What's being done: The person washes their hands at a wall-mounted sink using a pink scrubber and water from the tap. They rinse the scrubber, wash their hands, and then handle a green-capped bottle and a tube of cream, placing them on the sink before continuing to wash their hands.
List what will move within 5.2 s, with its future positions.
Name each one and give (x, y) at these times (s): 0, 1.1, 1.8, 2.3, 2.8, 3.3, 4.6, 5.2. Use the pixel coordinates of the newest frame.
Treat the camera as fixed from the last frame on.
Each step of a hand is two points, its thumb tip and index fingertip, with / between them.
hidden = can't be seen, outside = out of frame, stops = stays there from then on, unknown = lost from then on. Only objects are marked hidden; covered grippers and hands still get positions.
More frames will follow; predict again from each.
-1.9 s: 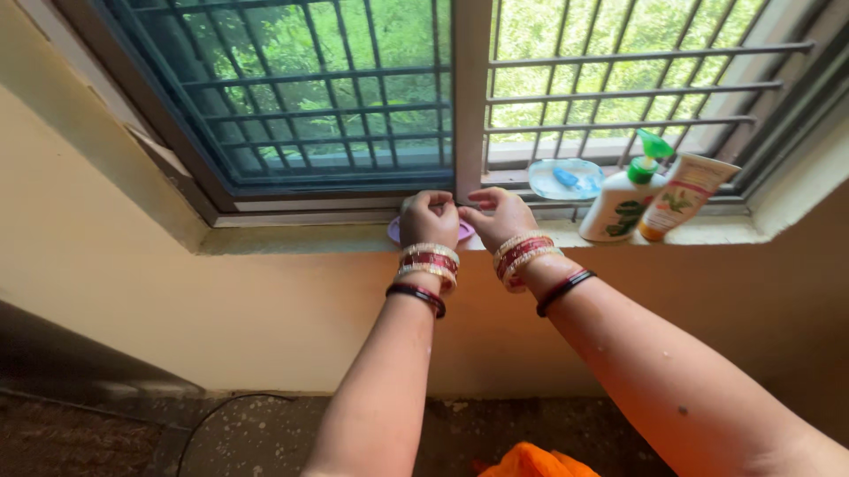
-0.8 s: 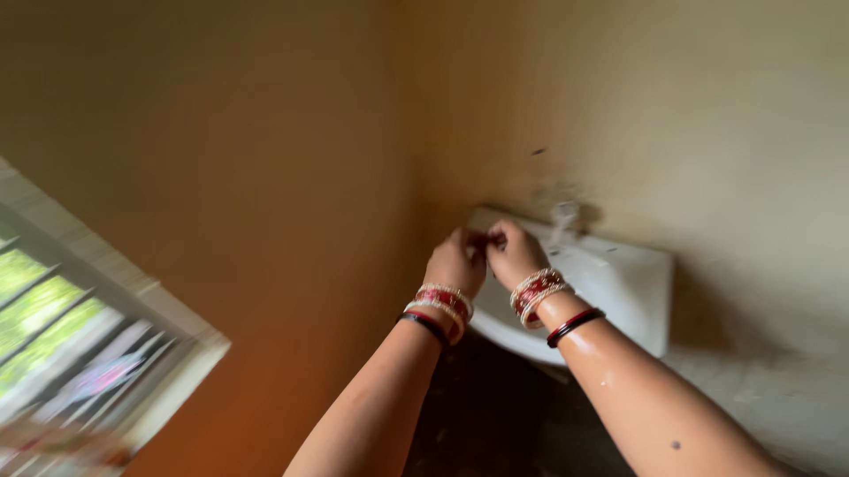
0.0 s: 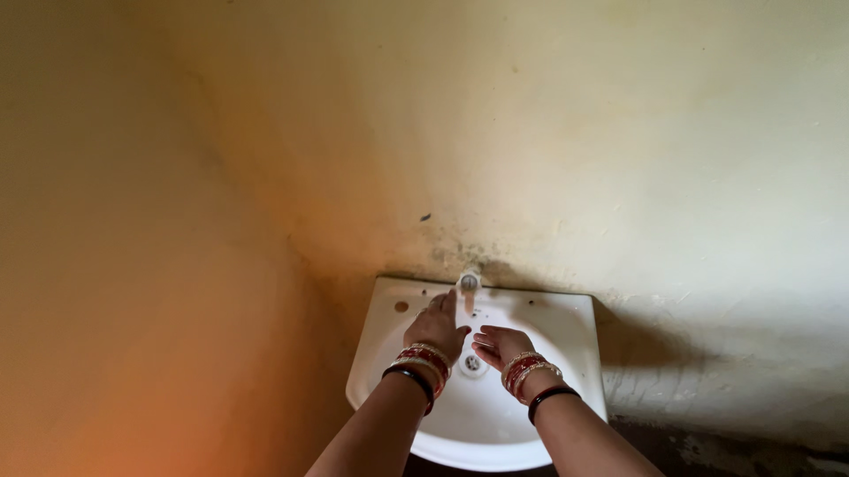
white plastic tap knob: (468, 282) (450, 269) (457, 268) (453, 276) hidden hidden hidden (457, 281)
left hand: (467, 329)/(449, 289) (461, 300)/(453, 284) (466, 296)/(454, 279) (459, 296)/(455, 282) (452, 280)/(451, 284) (443, 255)/(452, 276) (482, 277)/(467, 280) (479, 292)/(469, 291)
right hand: (488, 329)/(480, 329) (471, 322)/(468, 321) (473, 325)/(468, 322) (469, 272)/(464, 280) (464, 308)/(453, 265) (434, 296)/(439, 290) (453, 311)/(450, 311) (502, 331)/(513, 307)

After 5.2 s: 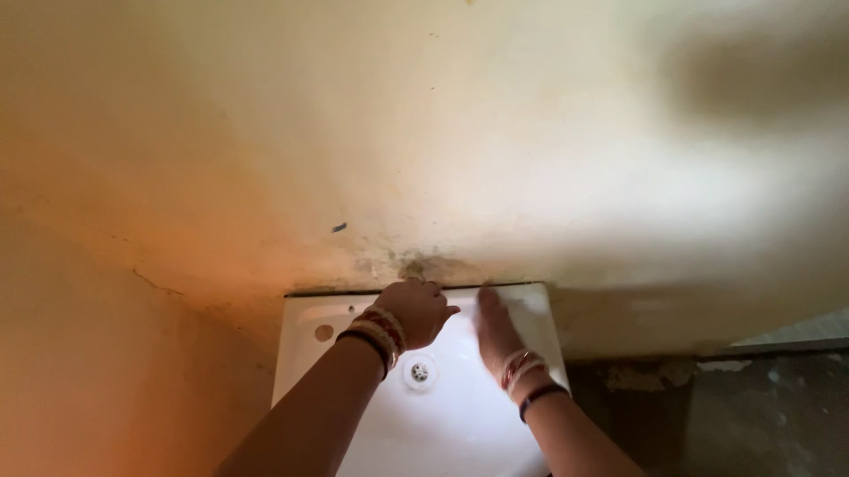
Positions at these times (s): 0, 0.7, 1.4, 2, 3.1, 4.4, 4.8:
white plastic tap knob: (415, 291) (401, 305) (416, 296) (421, 291) hidden hidden hidden
left hand: (453, 311)/(437, 307) (313, 393)/(316, 334) (439, 313)/(445, 301) (432, 312)/(442, 309) (434, 296)/(439, 301) (446, 306)/(445, 302) (461, 315)/(443, 307)
right hand: (476, 336)/(481, 304) (519, 319)/(563, 308) (408, 319)/(397, 318) (421, 324)/(420, 326) (458, 345)/(451, 314) (511, 352)/(514, 313) (514, 350)/(519, 308)

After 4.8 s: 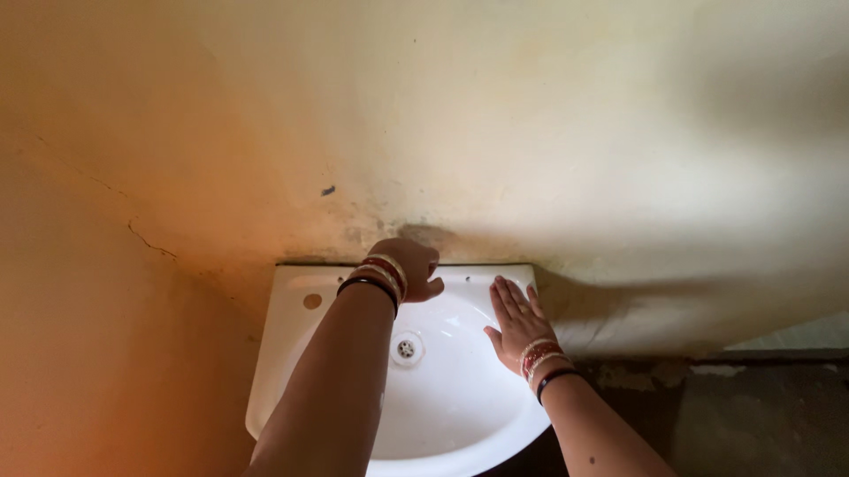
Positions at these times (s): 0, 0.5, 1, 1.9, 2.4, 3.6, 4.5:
right hand: (489, 327)/(497, 287) (492, 327)/(501, 288) (487, 324)/(497, 284) (450, 435)/(473, 407) (448, 397)/(442, 361) (421, 343)/(421, 308) (426, 343)/(424, 301)

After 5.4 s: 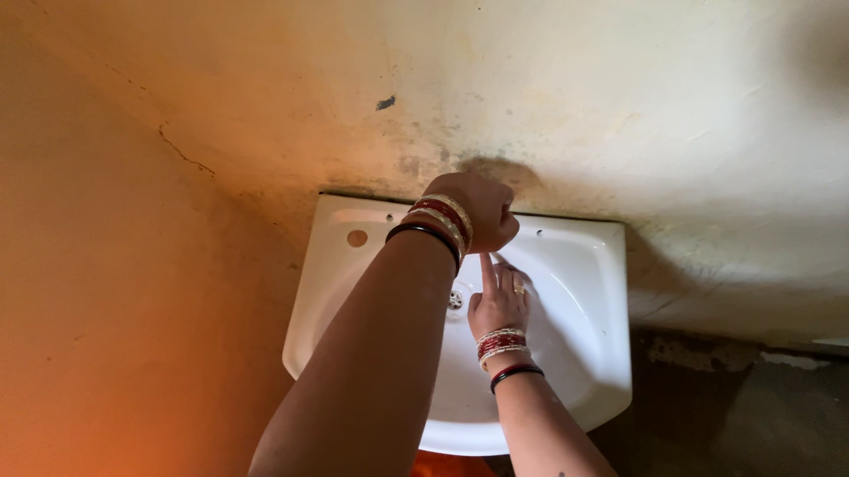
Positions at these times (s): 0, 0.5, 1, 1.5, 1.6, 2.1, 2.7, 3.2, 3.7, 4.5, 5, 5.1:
left hand: (502, 219)/(488, 222) (498, 218)/(485, 224) (498, 217)/(486, 221) (498, 217)/(484, 223) (497, 218)/(483, 223) (500, 217)/(484, 221) (500, 216)/(493, 215) (422, 355)/(410, 319) (419, 383)/(419, 339) (413, 376)/(417, 339) stops
right hand: (480, 297)/(481, 247) (481, 301)/(478, 249) (483, 304)/(476, 252) (480, 301)/(476, 249) (480, 301)/(475, 249) (480, 301)/(477, 249) (483, 329)/(475, 280) (504, 329)/(494, 305) (544, 367)/(522, 325) (520, 368)/(502, 320) (537, 378)/(521, 337) (536, 378)/(517, 335)

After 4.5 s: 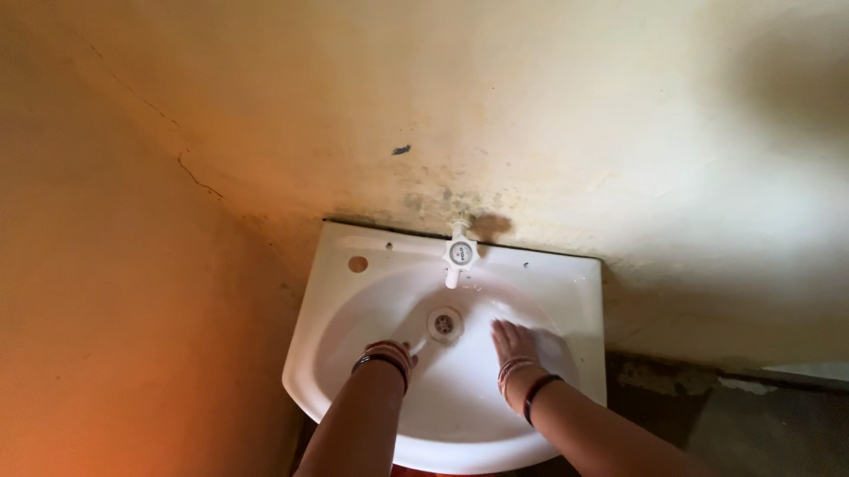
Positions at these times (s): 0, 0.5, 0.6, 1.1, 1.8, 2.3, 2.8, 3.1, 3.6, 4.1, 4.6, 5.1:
left hand: (421, 388)/(422, 354) (420, 386)/(421, 356) (419, 386)/(420, 356) (416, 387)/(417, 361) (414, 387)/(415, 365) (410, 382)/(412, 364) (409, 380)/(410, 366) (405, 377)/(406, 365) (439, 359)/(441, 354) (444, 353)/(458, 342) (440, 382)/(456, 348) (441, 394)/(439, 377)
right hand: (515, 384)/(498, 339) (531, 393)/(515, 356) (530, 393)/(512, 354) (516, 372)/(495, 336) (508, 368)/(506, 358) (520, 374)/(510, 347) (493, 336)/(487, 327) (518, 377)/(507, 360) (486, 375)/(449, 352) (486, 367)/(469, 333) (493, 379)/(479, 346) (481, 408)/(466, 385)

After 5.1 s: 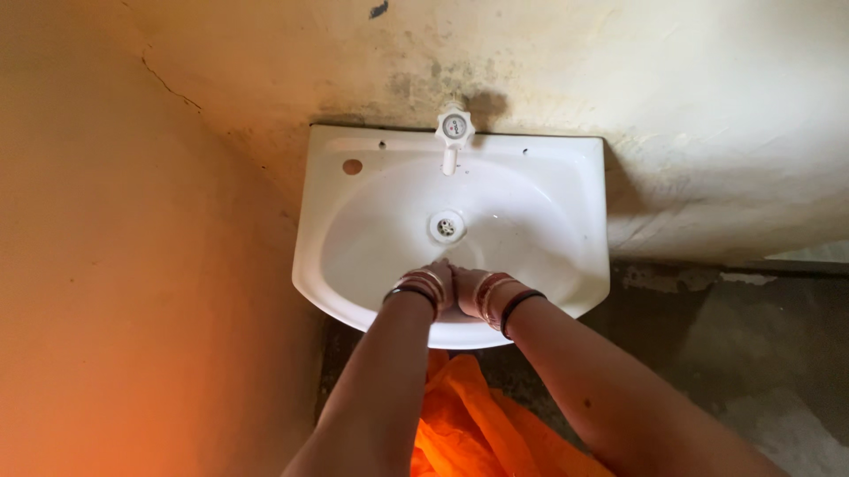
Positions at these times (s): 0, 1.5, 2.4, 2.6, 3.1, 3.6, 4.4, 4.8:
left hand: (437, 287)/(435, 273) (442, 308)/(442, 278) (389, 172)/(412, 137) (386, 175)/(409, 143) (356, 192)/(352, 150) (348, 213)/(341, 153) (346, 242)/(344, 184) (344, 237)/(345, 173)
right hand: (475, 292)/(461, 275) (453, 314)/(445, 284) (510, 171)/(492, 125) (528, 189)/(496, 142) (570, 211)/(570, 168) (559, 218)/(585, 171) (554, 238)/(575, 190) (553, 233)/(572, 181)

